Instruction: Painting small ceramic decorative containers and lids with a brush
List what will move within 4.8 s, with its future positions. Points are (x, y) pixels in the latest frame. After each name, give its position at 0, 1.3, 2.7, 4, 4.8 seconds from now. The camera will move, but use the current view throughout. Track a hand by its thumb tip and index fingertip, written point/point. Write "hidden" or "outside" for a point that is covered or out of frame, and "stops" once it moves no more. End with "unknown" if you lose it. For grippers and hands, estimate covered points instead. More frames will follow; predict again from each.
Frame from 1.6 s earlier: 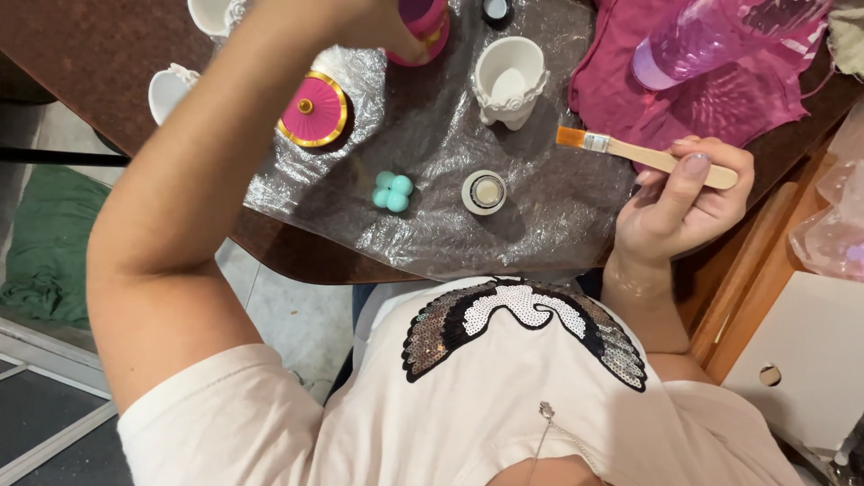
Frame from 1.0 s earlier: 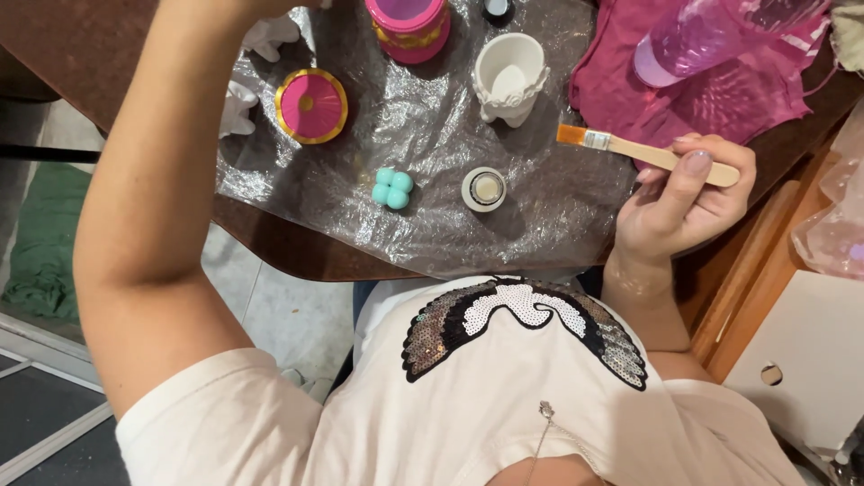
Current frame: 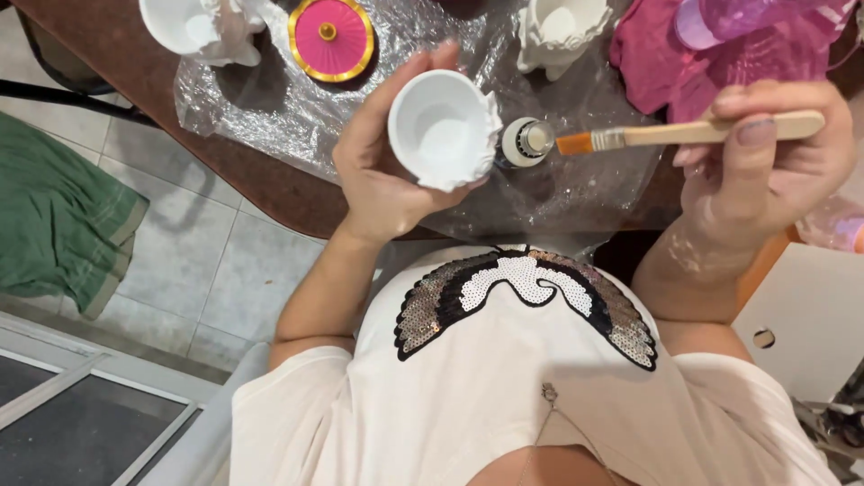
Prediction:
flat paintbrush with wooden handle: (689, 132) (592, 130) (524, 243) (564, 240) (574, 232)
white ornate footed ceramic pot: (444, 130) (485, 169) (503, 175) (513, 178) (508, 160)
left hand: (479, 180)/(417, 61) (483, 223)/(459, 127) (494, 213)/(476, 149) (495, 218)/(480, 161) (487, 187)/(482, 157)
right hand: (756, 111)/(735, 103) (591, 124)/(581, 122) (539, 296)/(530, 268) (572, 273)/(570, 246) (573, 272)/(578, 250)

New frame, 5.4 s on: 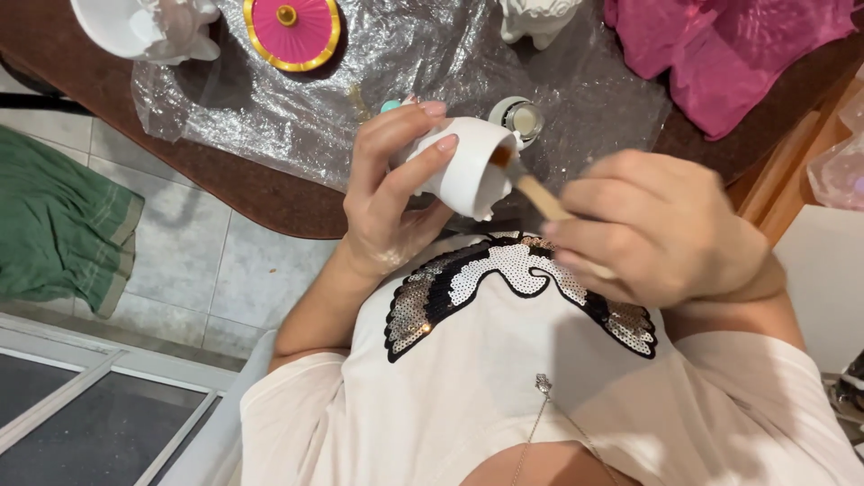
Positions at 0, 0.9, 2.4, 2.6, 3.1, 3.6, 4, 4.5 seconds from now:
flat paintbrush with wooden handle: (551, 209) (562, 168) (534, 169) (495, 202) (599, 153) (499, 233) (519, 231) (702, 120)
white ornate footed ceramic pot: (464, 165) (462, 154) (471, 175) (461, 186) (444, 162) (429, 168) (437, 168) (433, 156)
left hand: (463, 176)/(448, 143) (477, 178)/(431, 122) (454, 233)/(452, 140) (451, 238)/(464, 145) (456, 197)/(406, 122) (420, 222)/(389, 157) (440, 222)/(398, 162) (425, 219)/(388, 135)
right hand: (556, 258)/(558, 227) (563, 208)/(563, 179) (532, 206)/(499, 173) (521, 235)/(486, 191) (621, 166)/(633, 137) (507, 264)/(490, 233) (538, 257)/(514, 229) (740, 98)/(701, 104)

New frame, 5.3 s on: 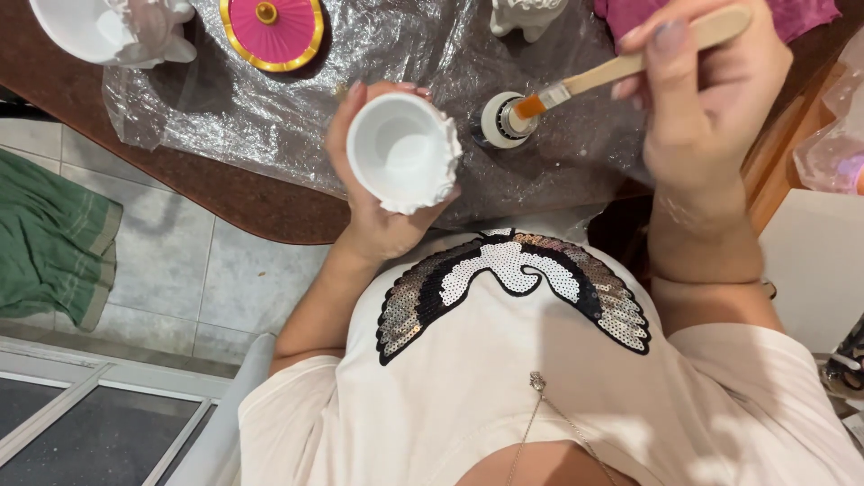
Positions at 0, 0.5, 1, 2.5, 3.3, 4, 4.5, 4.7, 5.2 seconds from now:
flat paintbrush with wooden handle: (632, 63) (665, 108) (512, 226) (516, 193) (513, 222) (532, 245) (541, 209) (579, 188) (578, 205)
white ornate footed ceramic pot: (404, 151) (429, 170) (417, 176) (440, 171) (446, 180) (445, 182) (447, 182) (446, 184) (449, 195)
left hand: (442, 188)/(355, 90) (445, 204)/(390, 141) (442, 214)/(378, 168) (451, 206)/(397, 132) (436, 226)/(402, 137) (427, 231)/(407, 139) (426, 236)/(411, 136) (425, 233)/(410, 138) (431, 227)/(414, 145)
right hand: (670, 19)/(644, 38) (737, 94)/(718, 109) (527, 266)/(520, 238) (536, 228)/(530, 202) (539, 252)/(529, 235) (546, 256)/(539, 247) (555, 215)/(542, 205) (597, 205)/(578, 196) (586, 227)/(577, 207)

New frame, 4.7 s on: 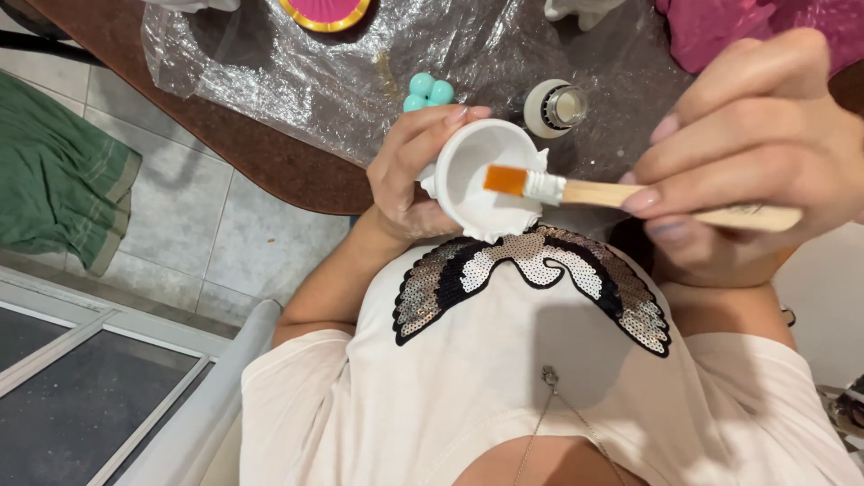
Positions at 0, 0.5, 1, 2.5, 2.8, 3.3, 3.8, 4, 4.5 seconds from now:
flat paintbrush with wooden handle: (637, 198) (629, 216) (598, 243) (662, 188) (669, 195) (597, 209) (628, 224) (631, 214) (636, 228)
white ornate footed ceramic pot: (486, 177) (489, 188) (494, 188) (498, 163) (498, 165) (491, 159) stops
left hand: (458, 225)/(455, 125) (466, 219)/(460, 132) (468, 220)/(460, 134) (466, 173)/(466, 155) (466, 163)/(472, 167) (470, 179)/(454, 151) (470, 191)/(452, 152) (470, 191)/(451, 152) (452, 170)/(455, 167)
right hand: (656, 219)/(633, 206) (636, 239)/(626, 217) (630, 282)/(611, 259) (673, 186)/(675, 183) (686, 193)/(675, 190) (599, 235)/(597, 223) (633, 247)/(631, 228) (638, 244)/(637, 228) (640, 259)/(638, 244)

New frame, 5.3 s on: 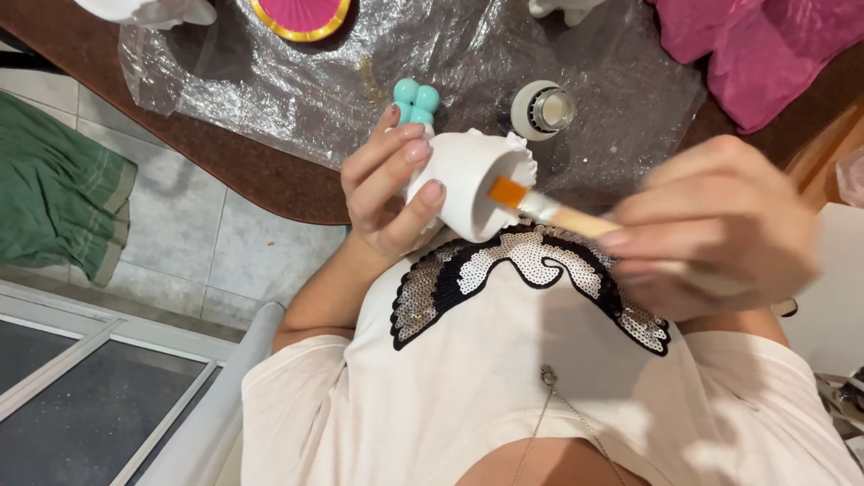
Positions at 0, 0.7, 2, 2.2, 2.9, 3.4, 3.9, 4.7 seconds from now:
flat paintbrush with wooden handle: (610, 235) (701, 123) (609, 203) (646, 232) (635, 225) (706, 181) (707, 225) (695, 216)
white ornate footed ceramic pot: (470, 181) (481, 145) (476, 141) (478, 141) (477, 143) (479, 208) (486, 215) (485, 219)
left hand: (434, 182)/(432, 186) (439, 174)/(436, 143) (459, 177)/(428, 132) (466, 178)/(430, 131) (478, 181)/(422, 124) (457, 209)/(442, 219) (464, 209)/(448, 235) (487, 181)/(457, 239)
right hand: (618, 249)/(608, 241) (759, 124)/(725, 113) (641, 225)/(631, 210) (661, 243)/(652, 230) (654, 244)/(639, 224) (767, 189)/(716, 188) (769, 233)/(703, 225) (736, 226)/(685, 214)

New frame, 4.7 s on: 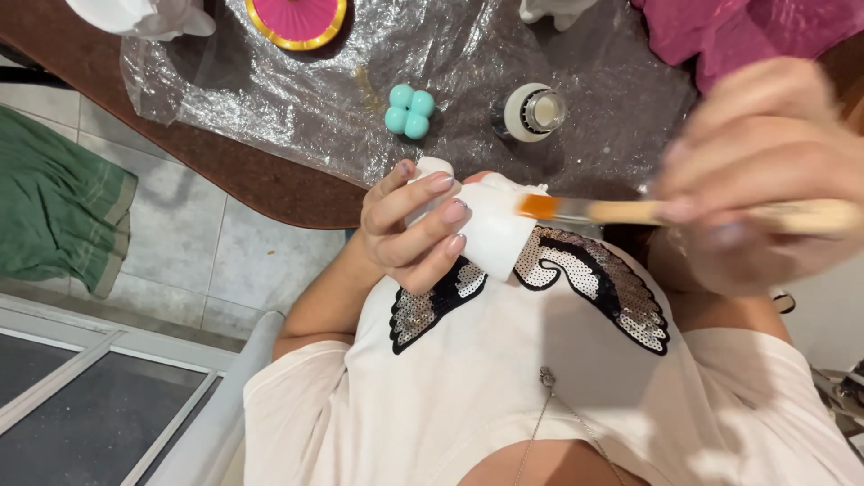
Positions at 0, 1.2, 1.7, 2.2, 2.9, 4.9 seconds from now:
flat paintbrush with wooden handle: (686, 213) (654, 297) (707, 216) (626, 215) (626, 240) (752, 178)
white ornate footed ceramic pot: (481, 219) (497, 186) (489, 160) (482, 138) (474, 135) outside
left hand: (483, 182)/(453, 239) (468, 200)/(472, 206) (461, 192)/(459, 172) (452, 162)/(448, 145) (467, 175)/(428, 130) outside
right hand: (725, 222)/(676, 211) (812, 236)/(750, 241) (767, 238)/(725, 213) (657, 237)/(644, 215) (652, 280)/(639, 243) (837, 189)/(808, 165)

